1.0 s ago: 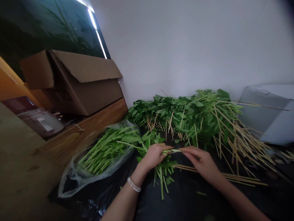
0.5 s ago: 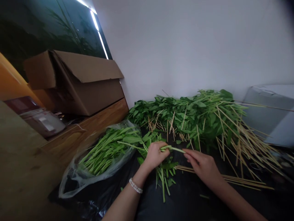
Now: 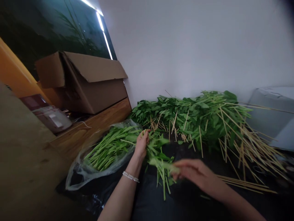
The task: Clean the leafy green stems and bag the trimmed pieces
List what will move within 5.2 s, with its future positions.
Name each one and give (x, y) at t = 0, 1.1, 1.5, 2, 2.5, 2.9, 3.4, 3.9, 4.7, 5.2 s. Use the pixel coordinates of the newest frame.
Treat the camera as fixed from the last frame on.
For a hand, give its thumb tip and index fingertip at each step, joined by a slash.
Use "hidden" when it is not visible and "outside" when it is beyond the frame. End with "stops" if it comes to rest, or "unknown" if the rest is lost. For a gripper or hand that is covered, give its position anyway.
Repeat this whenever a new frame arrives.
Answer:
bunch of leafy green stems: (151, 141) (155, 144) (157, 145) (163, 149) (158, 144) (151, 142) (161, 146) (163, 147) (168, 150) (158, 142)
leafy green stem: (163, 165) (184, 132) (179, 135) (181, 140) (178, 141) (181, 138) (179, 140) (179, 141) (184, 138) (165, 123)
right hand: (182, 159)/(176, 161) (213, 137)/(209, 135) (206, 139)/(202, 137) (204, 141)/(199, 138) (200, 143)/(195, 140) (205, 141)/(201, 138) (197, 145)/(193, 141) (195, 144)/(193, 141) (180, 158)/(184, 151) (177, 170)/(184, 180)

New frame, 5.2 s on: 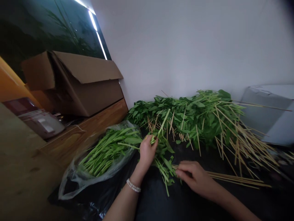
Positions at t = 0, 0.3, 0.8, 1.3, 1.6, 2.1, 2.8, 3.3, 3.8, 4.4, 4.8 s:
bunch of leafy green stems: (156, 144) (159, 146) (167, 153) (153, 146) (155, 146) (168, 156) (162, 151) (163, 152) (164, 152) (165, 153) (172, 160)
leafy green stem: (163, 125) (167, 125) (185, 150) (189, 149) (189, 149) (183, 151) (176, 148) (176, 147) (178, 148) (179, 150) (178, 152)
left hand: (157, 139)/(157, 140) (161, 143)/(163, 142) (168, 153)/(172, 151) (153, 138)/(154, 141) (153, 135)/(154, 136) (174, 152)/(177, 148) (164, 145)/(165, 149) (162, 142)/(163, 147) (164, 145)/(166, 148) (168, 144)/(171, 144) (175, 156)/(177, 153)
right hand: (176, 172)/(183, 182) (180, 160)/(181, 166) (188, 148)/(186, 150) (191, 147)/(187, 149) (191, 147)/(188, 146) (185, 153)/(182, 150) (183, 150)/(180, 148) (181, 148)/(179, 148) (185, 150)/(183, 148) (184, 152)/(182, 150) (184, 155)/(179, 151)

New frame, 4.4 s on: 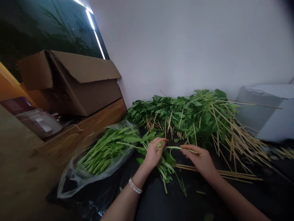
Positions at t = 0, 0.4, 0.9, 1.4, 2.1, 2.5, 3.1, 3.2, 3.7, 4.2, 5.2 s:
bunch of leafy green stems: (163, 151) (170, 157) (172, 160) (147, 145) (134, 150) (139, 149) (154, 149) (155, 148) (144, 148) (155, 147) (159, 151)
leafy green stem: hidden hidden hidden (163, 173) (165, 150) (173, 139) (174, 141) (174, 141) (170, 142) (173, 142) (173, 145)
left hand: (166, 142)/(169, 142) (173, 154)/(175, 151) (176, 158)/(175, 159) (135, 128)/(136, 129) (120, 130)/(120, 132) (136, 131)/(138, 132) (159, 143)/(161, 140) (159, 143)/(162, 141) (144, 135)/(146, 136) (161, 142)/(162, 141) (162, 146)/(164, 143)
right hand: (182, 149)/(180, 147) (181, 153)/(177, 149) (181, 156)/(177, 159) (170, 184)/(163, 186) (181, 153)/(181, 154) (199, 138)/(200, 138) (196, 139)/(196, 139) (196, 139)/(196, 139) (193, 141)/(193, 142) (192, 142)/(192, 142) (189, 145)/(189, 144)

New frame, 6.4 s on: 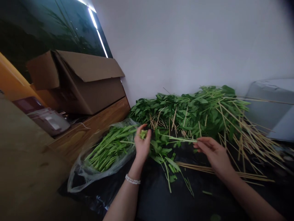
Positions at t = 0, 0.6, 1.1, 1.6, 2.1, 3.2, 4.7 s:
bunch of leafy green stems: (151, 144) (168, 151) (169, 153) (170, 155) (152, 146) (172, 152) (153, 143)
leafy green stem: (177, 139) (181, 147) (179, 147) (178, 150) (176, 149) (180, 151) hidden
leafy green stem: (168, 176) (168, 176) (168, 176) (168, 176) (168, 176) (168, 176) (188, 140)
left hand: (149, 131)/(148, 128) (172, 147)/(174, 146) (172, 148)/(175, 145) (173, 150)/(174, 148) (151, 133)/(154, 134) (177, 152)/(180, 156) (156, 134)/(157, 132)
right hand: (198, 142)/(198, 141) (190, 150)/(188, 141) (189, 153)/(188, 156) (186, 154)/(184, 154) (188, 154)/(184, 153) (184, 154)/(179, 153) (201, 144)/(198, 144)

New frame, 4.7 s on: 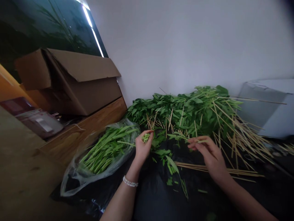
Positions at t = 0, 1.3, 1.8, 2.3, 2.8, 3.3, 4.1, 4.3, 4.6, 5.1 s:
bunch of leafy green stems: (150, 143) (167, 154) (165, 152) (155, 147) (163, 153) (162, 152) (164, 152) (167, 156) (166, 154) (147, 147)
leafy green stem: (184, 139) (186, 150) (182, 144) (165, 128) (183, 146) (180, 146) (178, 151) (178, 153) hidden hidden
left hand: (153, 134)/(153, 132) (174, 151)/(176, 150) (168, 148)/(171, 147) (160, 138)/(160, 139) (172, 148)/(171, 148) (168, 150)/(168, 150) (174, 151)/(173, 149) (175, 155)/(177, 154) (168, 150)/(171, 151) (135, 129)/(136, 130)
right hand: (196, 143)/(193, 143) (180, 151)/(178, 148) (215, 133)/(213, 136) (172, 171)/(167, 167) (173, 158)/(172, 162) (185, 146)/(185, 143) (182, 149)/(182, 152) (181, 149)/(181, 151) (184, 147)/(182, 151) (176, 163)/(179, 173)

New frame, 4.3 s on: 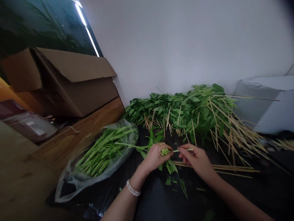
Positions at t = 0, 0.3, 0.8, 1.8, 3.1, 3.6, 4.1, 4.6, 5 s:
bunch of leafy green stems: (165, 155) (163, 153) (144, 146) (172, 168) (166, 167) stops
leafy green stem: (131, 145) (131, 145) (131, 145) (131, 145) hidden (198, 140) (167, 138) (181, 156) (208, 133)
left hand: (173, 153)/(175, 152) (166, 149)/(169, 149) (132, 129)/(133, 129) (186, 184)/(182, 154) (183, 158)/(191, 155) (182, 147)/(182, 135) (147, 137)/(149, 135) (177, 151)/(180, 152) (146, 184)/(149, 170)
right hand: (179, 147)/(179, 149) (182, 145)/(180, 148) (174, 161)/(178, 171) (182, 155)/(180, 159) (184, 151)/(179, 149) (188, 140)/(184, 138) (195, 137)/(192, 138) (178, 158)/(172, 149) (206, 131)/(199, 131)

